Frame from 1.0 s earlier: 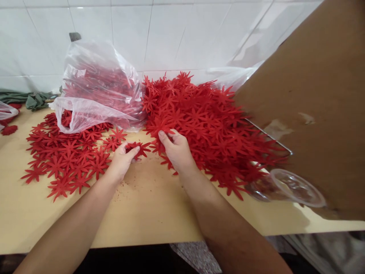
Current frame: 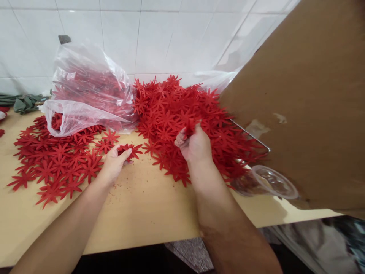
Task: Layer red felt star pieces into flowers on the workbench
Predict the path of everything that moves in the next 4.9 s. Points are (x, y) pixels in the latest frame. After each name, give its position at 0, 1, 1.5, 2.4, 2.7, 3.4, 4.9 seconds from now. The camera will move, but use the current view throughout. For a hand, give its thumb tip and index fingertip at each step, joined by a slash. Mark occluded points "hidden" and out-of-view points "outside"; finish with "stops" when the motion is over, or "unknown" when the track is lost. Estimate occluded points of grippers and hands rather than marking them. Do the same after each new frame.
layered red felt star flower: (130, 151) (131, 152) (141, 158) (135, 155) (133, 153) (131, 152) (128, 156)
left hand: (134, 149)/(129, 148) (135, 150)/(130, 149) (146, 160)/(143, 144) (138, 156)/(133, 149) (134, 154)/(131, 148) (135, 151)/(132, 147) (135, 148)/(133, 154)
right hand: (193, 114)/(187, 130) (178, 131)/(183, 113) (152, 146)/(151, 122) (138, 146)/(140, 149) (155, 132)/(158, 135) (178, 124)/(185, 118) (139, 143)/(142, 148)

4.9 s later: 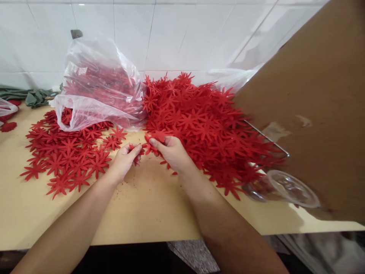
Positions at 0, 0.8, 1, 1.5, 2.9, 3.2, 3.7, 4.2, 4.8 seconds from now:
red felt star piece: (155, 140) (150, 135) (149, 136) hidden hidden hidden hidden hidden hidden
red felt star piece: hidden hidden hidden hidden (158, 129) (154, 135) (143, 146) hidden hidden
left hand: (143, 145)/(141, 151) (148, 148)/(143, 147) (140, 149)/(139, 147) (141, 146)/(137, 146) (142, 145)/(137, 146) (140, 147)/(138, 144) (143, 145)/(139, 145) (145, 145)/(140, 146) (141, 143)/(137, 144)
right hand: (149, 140)/(151, 145) (142, 139)/(145, 145) (143, 136)/(148, 145) (168, 123)/(173, 119) (161, 128)/(165, 132) (154, 133)/(161, 139) (144, 143)/(151, 147) (144, 145)/(151, 149) (159, 135)/(164, 140)

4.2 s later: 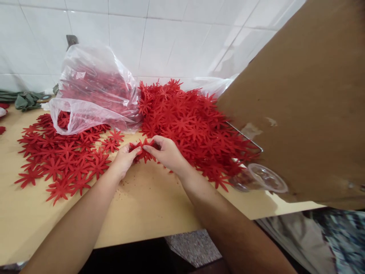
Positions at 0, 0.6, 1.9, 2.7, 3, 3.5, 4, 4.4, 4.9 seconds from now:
left hand: (144, 146)/(139, 148) (140, 145)/(136, 146) (138, 145)/(142, 144) (149, 150)/(145, 141) (140, 145)/(138, 145) (139, 145)/(136, 147) (139, 146)/(137, 151) (138, 144)/(137, 149) (152, 153)/(152, 153)
right hand: (144, 147)/(150, 150) (158, 137)/(162, 141) (139, 149)/(141, 143) (145, 143)/(145, 148) (142, 150)/(144, 150) (182, 126)/(196, 114) (137, 157)/(136, 148) (140, 151)/(143, 152) (147, 143)/(150, 152)

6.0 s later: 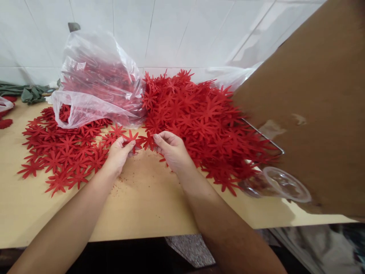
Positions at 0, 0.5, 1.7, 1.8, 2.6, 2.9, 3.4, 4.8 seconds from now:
layered red felt star flower: (133, 142) (140, 145) (139, 145) (140, 146) (142, 150) (141, 150) (119, 135) hidden
left hand: (138, 141)/(134, 140) (140, 145)/(142, 143) (142, 139)/(140, 149) (143, 141)/(140, 151) (144, 143)/(139, 150) (138, 140)/(138, 146) (118, 132)/(121, 134) (144, 157)/(147, 157)
right hand: (155, 135)/(158, 142) (143, 145)/(146, 139) (147, 138)/(144, 141) (143, 141)/(142, 146) (139, 144)/(141, 144) (141, 142)/(145, 143) (156, 135)/(160, 140) (111, 138)/(115, 130)

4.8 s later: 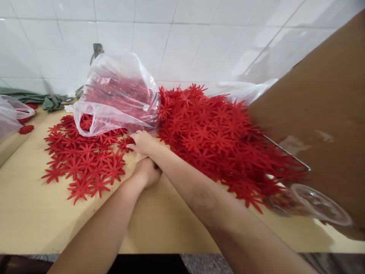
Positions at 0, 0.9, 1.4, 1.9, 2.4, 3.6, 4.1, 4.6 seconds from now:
layered red felt star flower: hidden (143, 150) (152, 155) (151, 155) (133, 149) (139, 156) hidden hidden
left hand: (163, 167)/(167, 167) (143, 138)/(151, 144) (156, 145)/(154, 149) (148, 143)/(157, 154) (134, 140)/(142, 145) (130, 144)/(148, 141) (140, 142)/(161, 145) (128, 141)/(142, 133)
right hand: (128, 146)/(131, 138) (148, 147)/(145, 149) (304, 189)/(305, 193) (296, 196)/(304, 199) (129, 194)/(129, 171) (136, 152)/(131, 146) (154, 136)/(146, 148) unknown

